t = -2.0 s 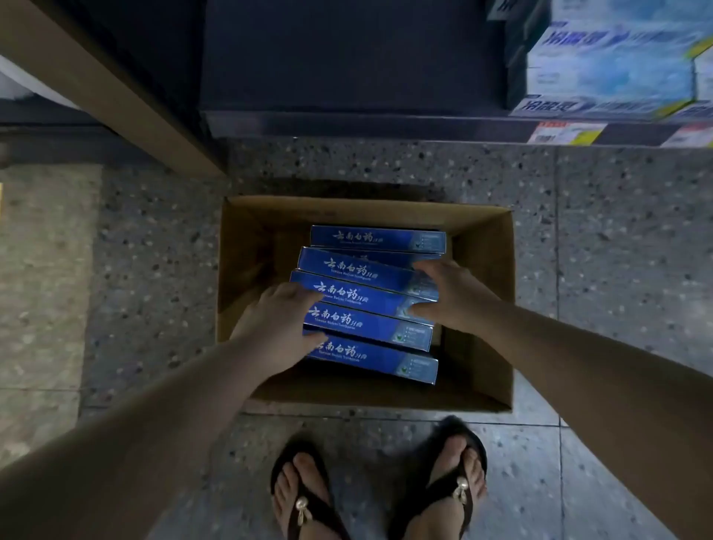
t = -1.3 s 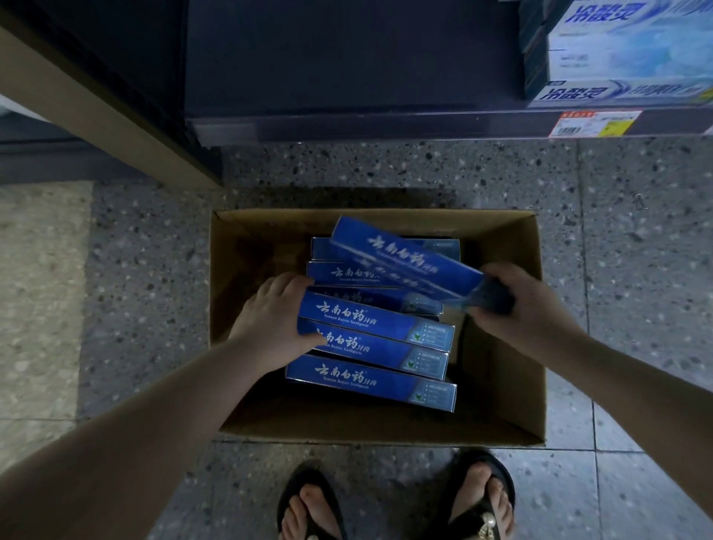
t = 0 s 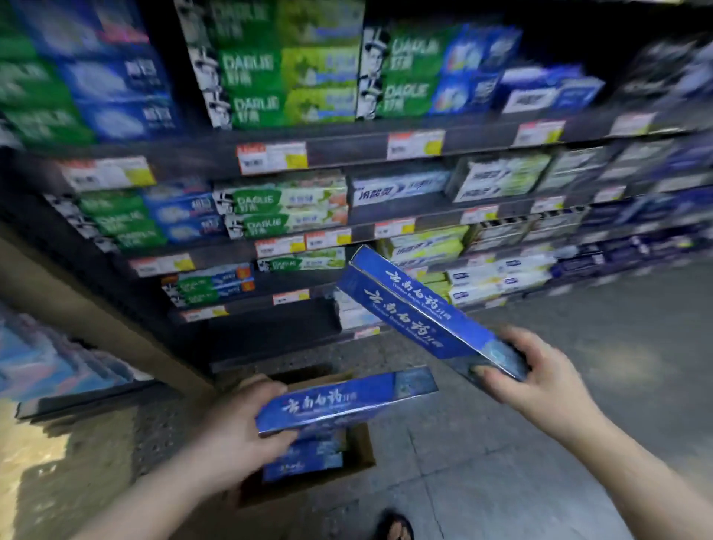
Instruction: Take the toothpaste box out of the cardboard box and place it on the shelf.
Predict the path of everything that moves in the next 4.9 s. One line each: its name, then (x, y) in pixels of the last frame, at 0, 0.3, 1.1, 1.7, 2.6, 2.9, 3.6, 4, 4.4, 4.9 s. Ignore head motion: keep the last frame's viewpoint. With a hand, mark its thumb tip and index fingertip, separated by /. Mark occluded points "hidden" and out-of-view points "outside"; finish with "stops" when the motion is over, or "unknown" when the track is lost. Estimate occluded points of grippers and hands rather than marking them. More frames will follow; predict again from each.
blue toothpaste box: (429, 315) outside hidden outside hidden hidden hidden hidden outside outside
blue toothpaste box: (348, 402) (556, 422) outside outside hidden hidden hidden hidden outside outside
left hand: (305, 435)/(298, 396) (522, 476)/(495, 422) outside outside unknown
right hand: (481, 380)/(480, 350) outside unknown

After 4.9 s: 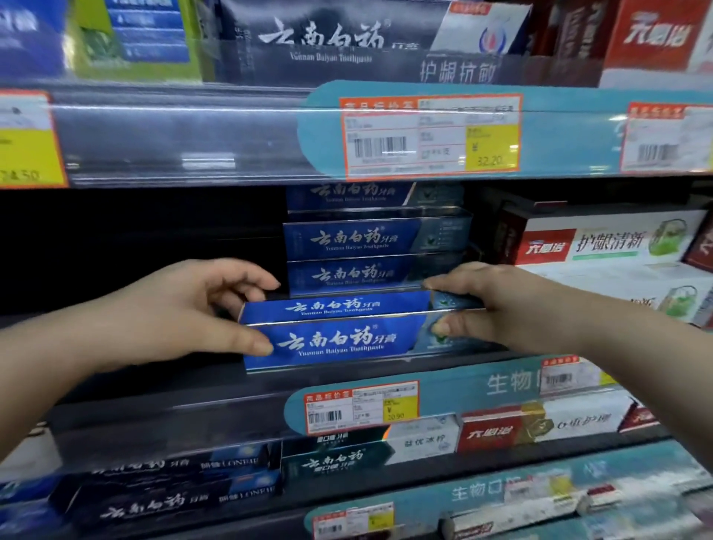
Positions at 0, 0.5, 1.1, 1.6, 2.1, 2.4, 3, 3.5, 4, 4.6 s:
blue toothpaste box: (362, 327) (369, 309) (363, 285) (367, 285) stops
left hand: (256, 378)/(292, 292) (297, 328)/(294, 293) (307, 292)/(275, 272) (292, 292)/(260, 263) outside unknown
right hand: (428, 325)/(409, 276) (451, 317)/(430, 280) (414, 292)/(413, 255) (420, 288)/(414, 249) (105, 507)/(111, 389) unknown

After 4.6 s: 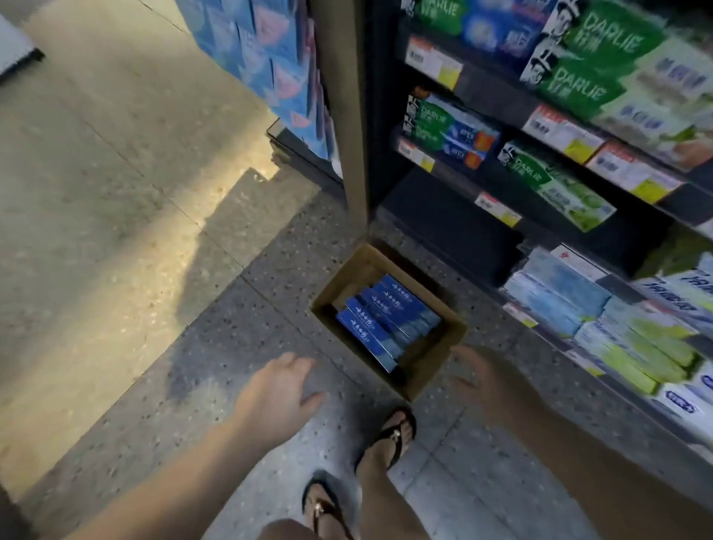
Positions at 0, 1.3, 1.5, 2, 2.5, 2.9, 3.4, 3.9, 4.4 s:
blue toothpaste box: (374, 327) (374, 325) (395, 319) (415, 320) (443, 297) outside hidden hidden hidden
blue toothpaste box: (365, 340) (365, 340) (367, 342) (371, 345) (374, 335) (462, 437) hidden hidden hidden
left hand: (337, 389)/(317, 357) (343, 322)/(350, 297) (347, 323)/(358, 300) (352, 324)/(362, 314) (338, 314)/(354, 298) (342, 409)/(402, 362) unknown
right hand: (446, 377)/(449, 343) (382, 347)/(392, 337) (403, 346)/(412, 336) (418, 346)/(425, 340) (457, 341)/(455, 324) outside unknown

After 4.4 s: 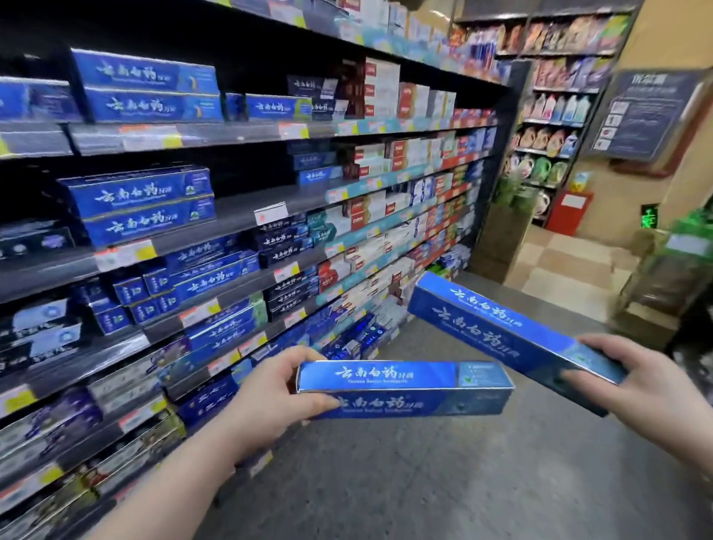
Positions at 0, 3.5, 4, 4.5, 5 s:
blue toothpaste box: (515, 341) hidden (327, 177) (345, 162) hidden
blue toothpaste box: (403, 389) (318, 147) (323, 146) (336, 142) hidden
left hand: (340, 402)/(331, 376) (299, 153)/(282, 139) (301, 153)/(288, 147) (327, 185)/(315, 182) (325, 332)/(269, 387)

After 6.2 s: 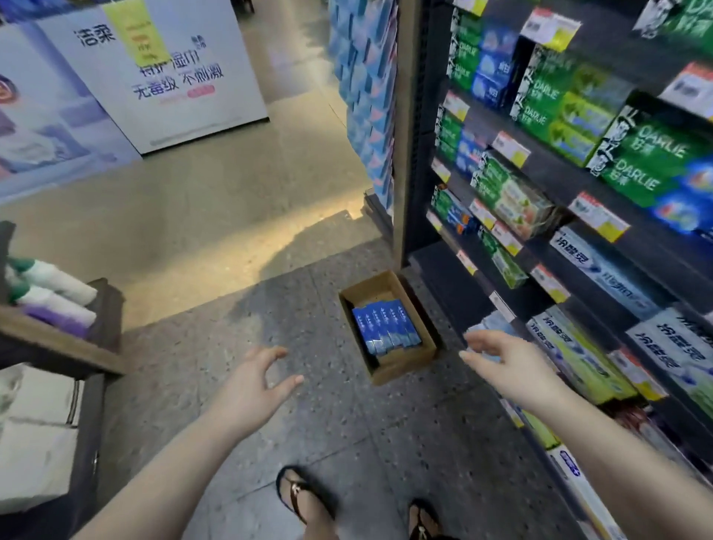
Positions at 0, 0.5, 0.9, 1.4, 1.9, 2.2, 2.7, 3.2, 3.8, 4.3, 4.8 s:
blue toothpaste box: (371, 330) (371, 330) (371, 330) (371, 330) (371, 330) (371, 330) (368, 325) (377, 334) (395, 331) (387, 297) (349, 285)
blue toothpaste box: (380, 327) (380, 327) (380, 327) (380, 327) (380, 327) (380, 327) (380, 327) (379, 327) (377, 337) (362, 292) (355, 255)
left hand: (302, 371)/(288, 346) (258, 279)/(261, 266) (321, 257)/(328, 249) (352, 284)/(360, 279) (357, 305)/(369, 299) (362, 308)/(373, 303) (361, 304)/(370, 301) (368, 302)/(377, 298) (367, 315)/(376, 311) (350, 275)/(357, 270) (323, 204)/(348, 204)
right hand: (460, 351)/(459, 332) (372, 324)/(383, 323) (377, 314)/(387, 316) (380, 318)/(388, 321) (372, 340)/(385, 345) (372, 341)/(391, 353) (368, 334)/(380, 338) (373, 346)/(386, 345) (386, 344)/(397, 343) (377, 318)/(390, 304) (311, 324)/(322, 298)

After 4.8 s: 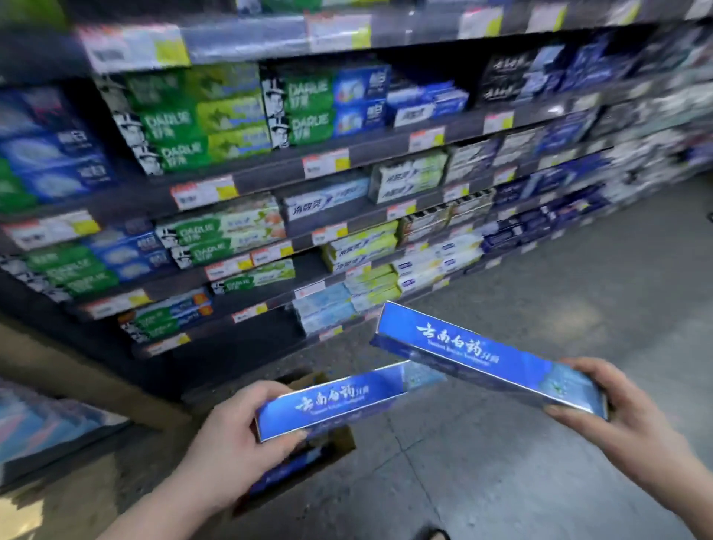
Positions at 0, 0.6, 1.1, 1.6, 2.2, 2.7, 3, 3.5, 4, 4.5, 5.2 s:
blue toothpaste box: (488, 362) outside outside hidden hidden hidden hidden outside outside outside outside
blue toothpaste box: (348, 401) outside outside hidden hidden hidden hidden outside outside stops
left hand: (303, 443)/(303, 392) outside outside unknown
right hand: (543, 418)/(551, 381) outside outside unknown

